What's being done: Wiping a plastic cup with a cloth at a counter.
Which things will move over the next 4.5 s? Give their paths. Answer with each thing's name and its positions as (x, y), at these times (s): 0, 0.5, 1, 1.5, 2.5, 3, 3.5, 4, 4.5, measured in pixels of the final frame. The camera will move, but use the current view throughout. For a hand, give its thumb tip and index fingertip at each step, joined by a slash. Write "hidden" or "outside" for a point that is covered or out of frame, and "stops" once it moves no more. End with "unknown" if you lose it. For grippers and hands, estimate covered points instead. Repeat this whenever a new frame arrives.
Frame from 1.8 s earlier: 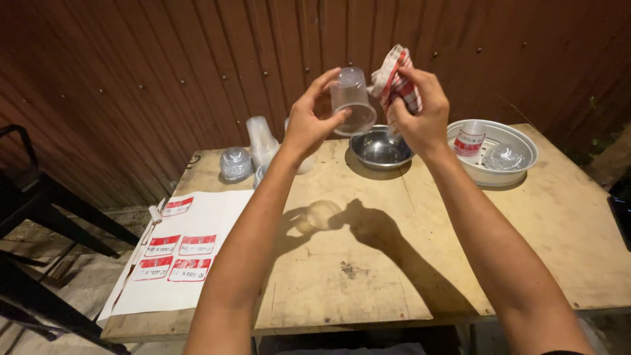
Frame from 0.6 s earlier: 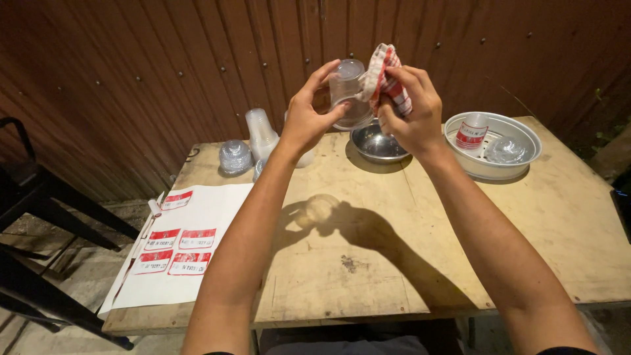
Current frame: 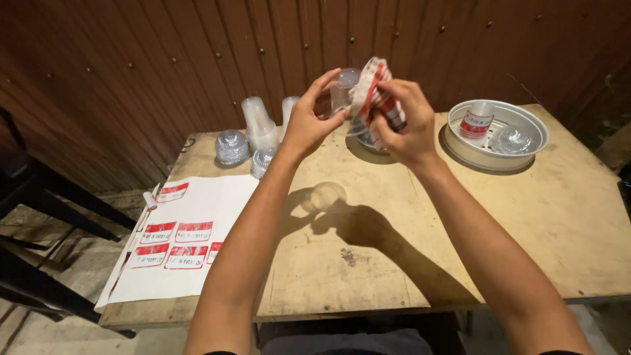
clear plastic cup: (347, 100) (344, 115) (347, 121) (350, 114) (349, 112) (349, 113) (350, 110) (347, 116) (348, 118)
red and white checked cloth: (376, 96) (348, 127) (375, 116) (389, 102) (379, 105) (391, 101) (342, 123) (375, 109) (390, 107)
left hand: (350, 114)/(341, 69) (348, 136)/(337, 92) (346, 132)/(337, 92) (349, 124)/(338, 84) (349, 123)/(339, 82) (349, 125)/(338, 84) (351, 133)/(338, 86) (346, 129)/(337, 87) (348, 129)/(337, 90)
right hand: (376, 112)/(380, 82) (353, 142)/(349, 121) (376, 132)/(377, 108) (390, 116)/(395, 92) (379, 120)/(380, 96) (392, 116)/(395, 91) (349, 138)/(342, 120) (375, 125)/(377, 101) (391, 119)/(394, 96)

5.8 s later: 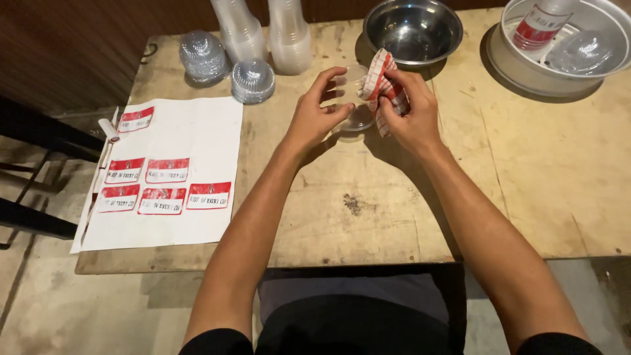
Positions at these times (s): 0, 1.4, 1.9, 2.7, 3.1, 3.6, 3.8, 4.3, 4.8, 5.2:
clear plastic cup: (353, 99) (349, 107) stops
red and white checked cloth: (382, 84) (380, 96) (389, 89) (353, 110) (379, 99) (383, 96) (358, 108) (373, 102) (386, 96) (379, 98)
left hand: (351, 107)/(346, 74) (351, 122)/(343, 78) (352, 121)/(341, 79) (355, 130)/(346, 79) (349, 123)/(341, 80) stops
right hand: (386, 99)/(387, 70) (379, 110)/(382, 83) (389, 104)/(395, 77) (357, 128)/(355, 105) (380, 114)/(381, 89) (383, 112)/(386, 85) (362, 129)/(363, 102) (374, 120)/(375, 96) (386, 112)/(388, 88) (379, 116)/(384, 92)

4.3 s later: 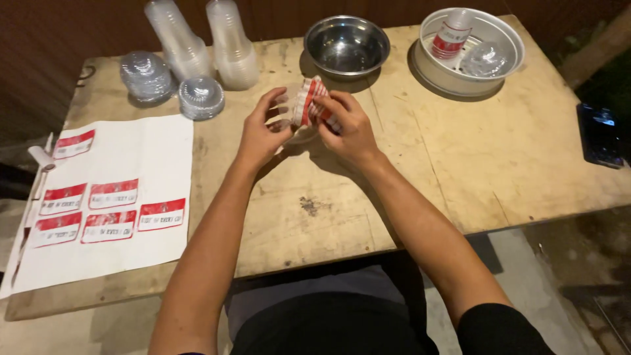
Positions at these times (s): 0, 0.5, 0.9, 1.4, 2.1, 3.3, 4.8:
clear plastic cup: (297, 113) (295, 114) (295, 115) (292, 111) (293, 113) (291, 114) (251, 101)
red and white checked cloth: (314, 105) (326, 98) (319, 100) (290, 122) (316, 101) (296, 116) (285, 91)
left hand: (296, 128)/(284, 88) (299, 126)/(281, 87) (298, 127)/(282, 88) (299, 133)/(283, 89) (296, 127)/(282, 86) (301, 137)/(285, 88) (259, 113)/(234, 70)
right hand: (318, 121)/(315, 98) (329, 114)/(327, 91) (322, 118)/(322, 94) (299, 136)/(291, 119) (319, 118)/(318, 94) (307, 132)/(302, 112) (289, 104)/(281, 78)

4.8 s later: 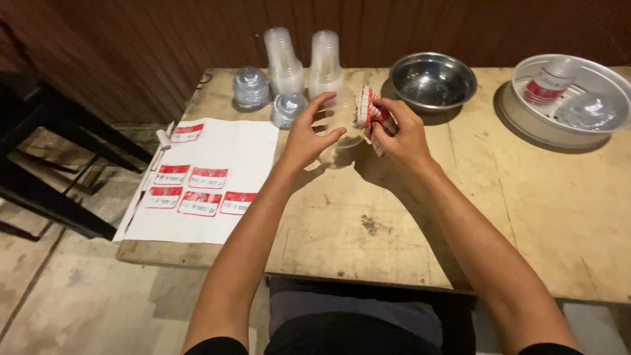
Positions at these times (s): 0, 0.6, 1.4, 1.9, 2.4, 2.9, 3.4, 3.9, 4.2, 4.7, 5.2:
clear plastic cup: (342, 117) (282, 123) (219, 153) (218, 160) (226, 165) (223, 162) (231, 160) (230, 165) (231, 165) (230, 165) (227, 169)
red and white checked cloth: (374, 113) (310, 113) (244, 138) (227, 159) (255, 148) (258, 144) (233, 176) (239, 160) (260, 148) (255, 151) (235, 171)
left hand: (346, 129)/(334, 89) (286, 136)/(268, 98) (226, 163)/(196, 127) (228, 176)/(196, 138) (238, 177)/(207, 142) (231, 176)/(205, 144) (239, 177)/(215, 142) (243, 181)/(215, 148) (242, 179)/(214, 147) (239, 180)/(210, 144) (247, 185)/(210, 146)
right hand: (374, 125)/(374, 102) (312, 125)/(308, 101) (251, 149)/(240, 128) (241, 172)/(229, 153) (259, 154)/(255, 135) (265, 149)/(260, 133) (247, 185)/(240, 170) (256, 170)/(247, 154) (271, 156)/(260, 138) (265, 158)/(258, 140) (251, 179)/(241, 165)

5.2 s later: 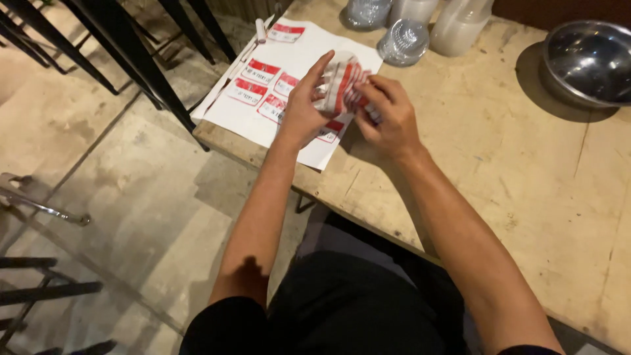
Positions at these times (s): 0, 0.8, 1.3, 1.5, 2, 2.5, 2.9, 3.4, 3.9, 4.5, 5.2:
red and white checked cloth: (349, 90) (385, 76) (337, 107) (348, 95) (383, 80) (368, 89) (344, 104) (361, 89) (389, 77) (342, 105) (378, 85)
left hand: (352, 111)/(334, 51) (341, 105)/(329, 55) (334, 100)/(337, 61) (352, 114)/(336, 59) (345, 108)/(333, 58) (350, 112)/(336, 60) (354, 118)/(337, 61) (337, 114)/(335, 62) (344, 108)/(333, 60) (345, 119)/(337, 62) (342, 108)/(333, 59)
right hand: (360, 106)/(359, 85) (391, 86)/(395, 65) (350, 123)/(345, 103) (357, 111)/(358, 92) (387, 90)/(391, 69) (372, 107)/(378, 83) (356, 118)/(356, 97) (369, 105)/(372, 83) (396, 88)/(399, 68) (354, 121)/(352, 99) (382, 91)/(387, 70)

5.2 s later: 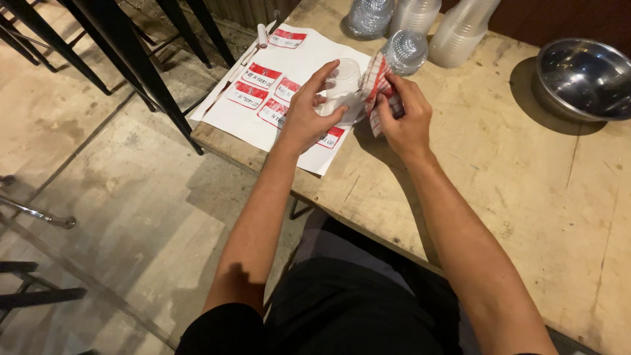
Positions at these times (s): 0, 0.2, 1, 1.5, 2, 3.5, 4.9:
clear plastic cup: (344, 92) (344, 92) (345, 91) (351, 93) (417, 84) (536, 132) (518, 136)
red and white checked cloth: (380, 89) (379, 85) (348, 102) (390, 86) (451, 84) (534, 142) (528, 144)
left hand: (344, 110)/(337, 62) (345, 110)/(336, 61) (349, 117)/(340, 62) (351, 111)/(342, 61) (413, 105)/(420, 49) (526, 161)/(558, 99) (511, 165)/(539, 110)
right hand: (384, 95)/(389, 74) (389, 93)/(393, 73) (357, 115)/(360, 95) (392, 92)/(399, 71) (455, 93)/(468, 72) (525, 156)/(546, 140) (521, 161)/(543, 142)

